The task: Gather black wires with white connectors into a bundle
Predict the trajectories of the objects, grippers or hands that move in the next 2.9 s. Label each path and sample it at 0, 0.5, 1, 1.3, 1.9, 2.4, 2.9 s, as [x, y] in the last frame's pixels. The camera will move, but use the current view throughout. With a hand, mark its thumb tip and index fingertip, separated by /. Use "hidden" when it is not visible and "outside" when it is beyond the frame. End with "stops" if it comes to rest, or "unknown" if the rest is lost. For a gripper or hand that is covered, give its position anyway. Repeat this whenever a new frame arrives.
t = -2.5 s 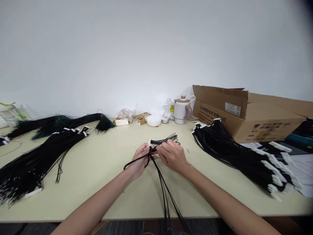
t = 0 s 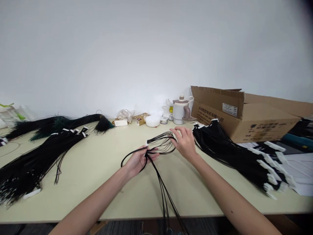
right hand: [171, 137]/[170, 131] [152, 155]/[147, 154] [181, 128]/[177, 130] [181, 129]/[178, 126] [156, 148]/[158, 152] [156, 150]/[159, 154] [155, 151]/[159, 154]

